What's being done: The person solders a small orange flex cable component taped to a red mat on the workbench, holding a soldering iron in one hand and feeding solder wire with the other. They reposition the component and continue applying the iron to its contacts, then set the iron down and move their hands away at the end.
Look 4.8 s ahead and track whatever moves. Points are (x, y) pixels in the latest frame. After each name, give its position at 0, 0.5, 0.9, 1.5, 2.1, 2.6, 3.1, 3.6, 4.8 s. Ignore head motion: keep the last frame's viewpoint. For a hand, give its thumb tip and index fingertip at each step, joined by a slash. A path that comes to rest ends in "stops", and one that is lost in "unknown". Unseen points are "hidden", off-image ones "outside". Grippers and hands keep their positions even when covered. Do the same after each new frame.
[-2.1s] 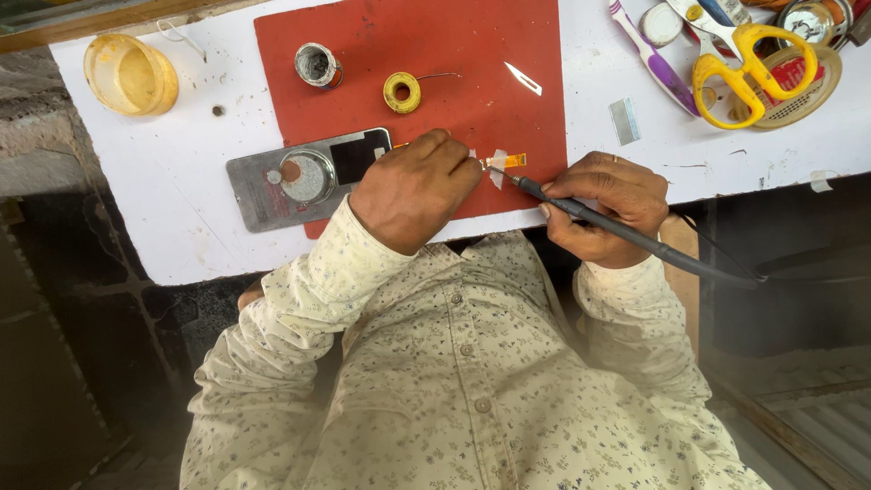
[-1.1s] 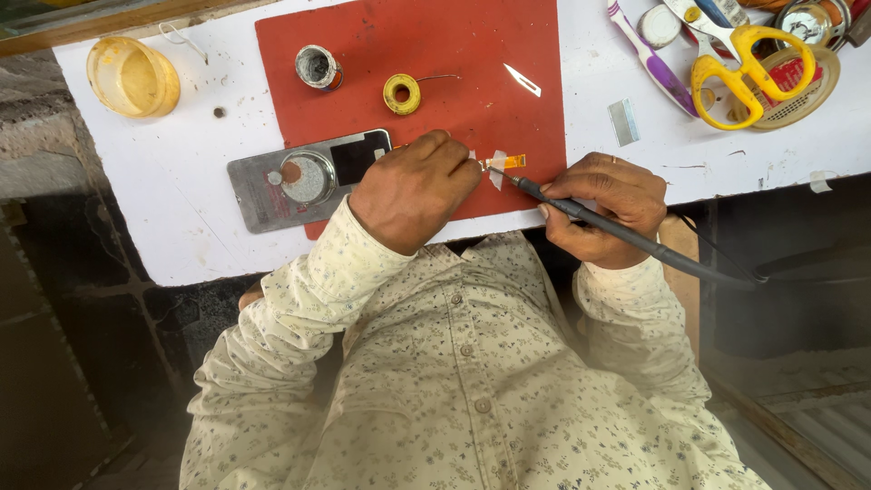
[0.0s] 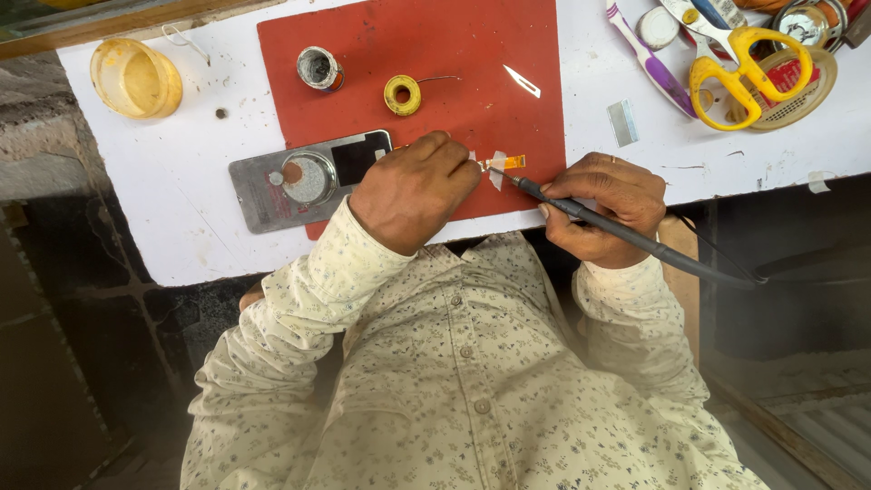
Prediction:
dark gray soldering iron: (596, 220) (598, 221) (602, 217) (600, 217) (602, 216) (620, 194) (621, 187) (658, 188) (606, 198)
left hand: (454, 177)/(462, 170) (453, 178)/(462, 169) (455, 175)/(461, 169) (455, 180)/(464, 167) (457, 175)/(463, 167) (417, 264)/(415, 261) unknown
right hand: (547, 200)/(553, 183) (548, 201)/(554, 183) (552, 199)/(560, 182) (549, 199)/(557, 181) (553, 198)/(561, 180) (580, 184)/(596, 168) (592, 190)/(605, 170) (609, 183)/(620, 163) (580, 192)/(580, 167)

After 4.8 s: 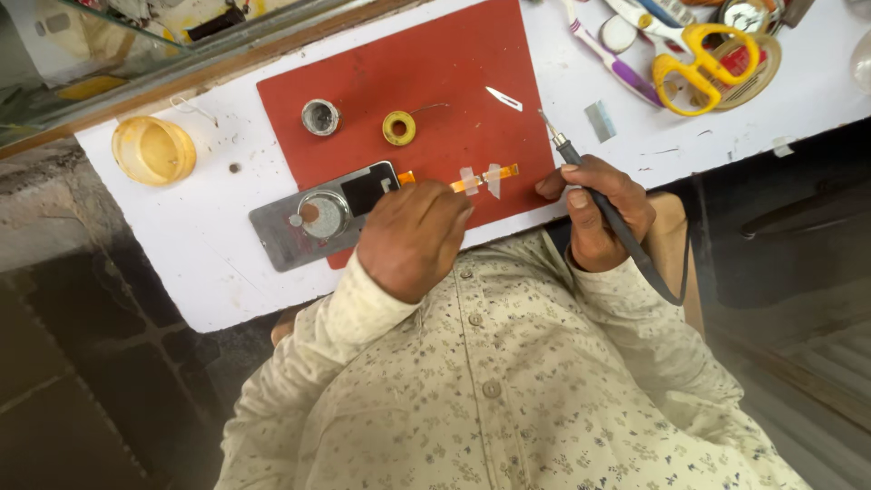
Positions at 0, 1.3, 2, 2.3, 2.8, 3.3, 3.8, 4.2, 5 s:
dark gray soldering iron: (596, 195) (583, 225) (562, 231) (563, 231) (575, 226) (577, 230) (572, 232) (569, 232) (564, 232)
left hand: (463, 217)/(460, 204) (465, 191)/(462, 185) (462, 199)/(461, 191) (463, 199)/(460, 190) (463, 196)/(465, 184) stops
right hand: (572, 193)/(569, 171) (548, 209)/(560, 192) (528, 209)/(532, 199) (527, 210)/(533, 200) (547, 212)/(554, 196) (544, 215)/(550, 199) (539, 210)/(546, 199) (534, 212)/(544, 200) (536, 212)/(539, 202)

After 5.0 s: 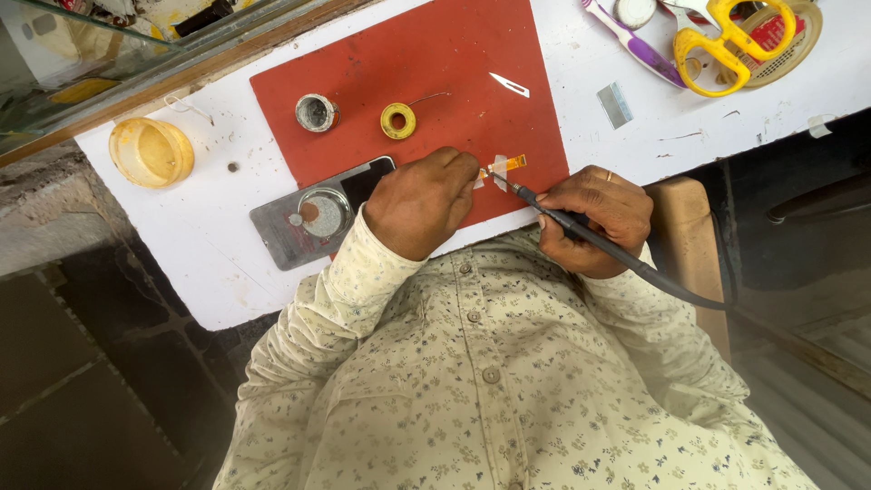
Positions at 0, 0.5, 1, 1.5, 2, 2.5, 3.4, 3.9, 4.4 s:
dark gray soldering iron: (574, 227) (574, 227) (575, 227) (575, 226) (576, 227) (585, 221) (588, 223) stops
right hand: (544, 206)/(547, 196) (542, 207)/(546, 196) (541, 207)/(547, 196) (541, 207)/(547, 196) (543, 206)/(549, 193) (552, 204)/(557, 190) (554, 204)/(560, 190) (559, 206)/(567, 193) (561, 208)/(569, 195)

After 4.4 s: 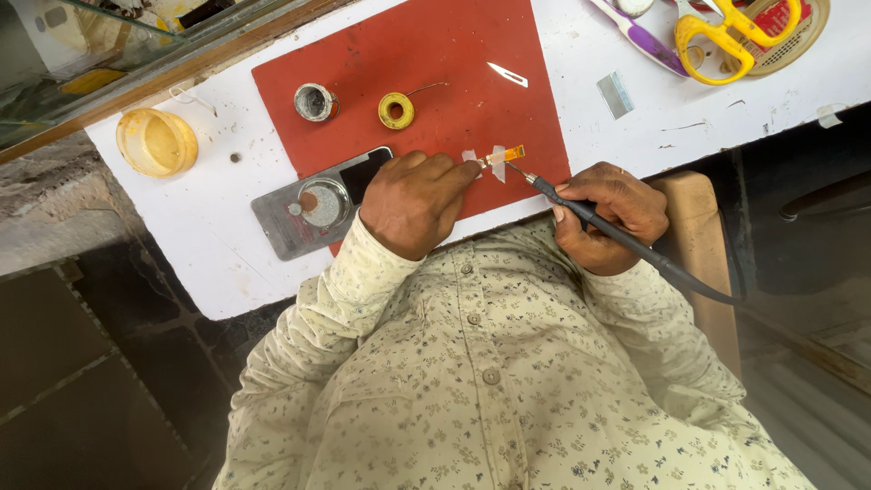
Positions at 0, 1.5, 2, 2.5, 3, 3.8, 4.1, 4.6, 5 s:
dark gray soldering iron: (591, 218) (562, 192) (546, 200) (557, 188) (607, 191) (588, 191) (581, 185) (557, 178) (548, 177)
left hand: (457, 185)/(472, 167) (439, 198)/(449, 157) (483, 206)/(479, 162) (471, 190)/(471, 183) (471, 181)/(470, 173) (450, 143)/(449, 131) (454, 138)/(444, 129) stops
right hand: (559, 199)/(567, 185) (502, 198)/(521, 171) (493, 184)/(512, 176) (508, 179)/(527, 164) (583, 187)/(583, 166) (566, 178)/(578, 165) (555, 170)/(568, 156) (523, 151)/(534, 141) (515, 154)/(530, 142)

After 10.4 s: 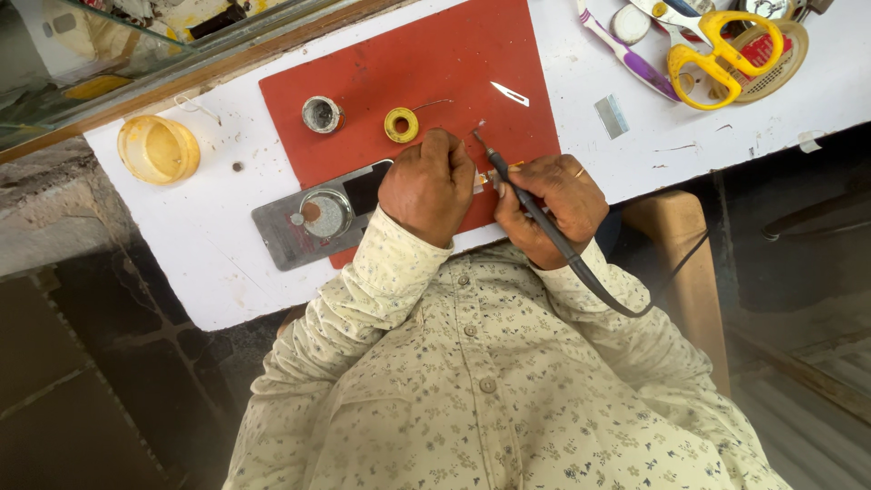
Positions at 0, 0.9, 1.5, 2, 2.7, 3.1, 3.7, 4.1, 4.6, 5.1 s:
dark gray soldering iron: (527, 203) (528, 206) (529, 206) (529, 204) (529, 205) (529, 205) (599, 193) (624, 175) (632, 180) (658, 169)
left hand: (459, 149)/(451, 152) (459, 150)/(452, 153) (458, 149)/(451, 152) (458, 148)/(451, 152) (473, 154)/(446, 151) (461, 146)/(445, 150) (444, 190)/(440, 186) (443, 208)/(440, 210) (461, 207)/(459, 208) (513, 290)/(517, 280)
right hand: (504, 182)/(514, 173) (507, 181)/(514, 172) (505, 183)/(515, 174) (506, 182)/(514, 174) (503, 180)/(514, 167) (502, 181)/(514, 173) (576, 173)/(586, 160) (609, 164)/(614, 150) (620, 166)/(623, 153) (637, 159)/(643, 145)

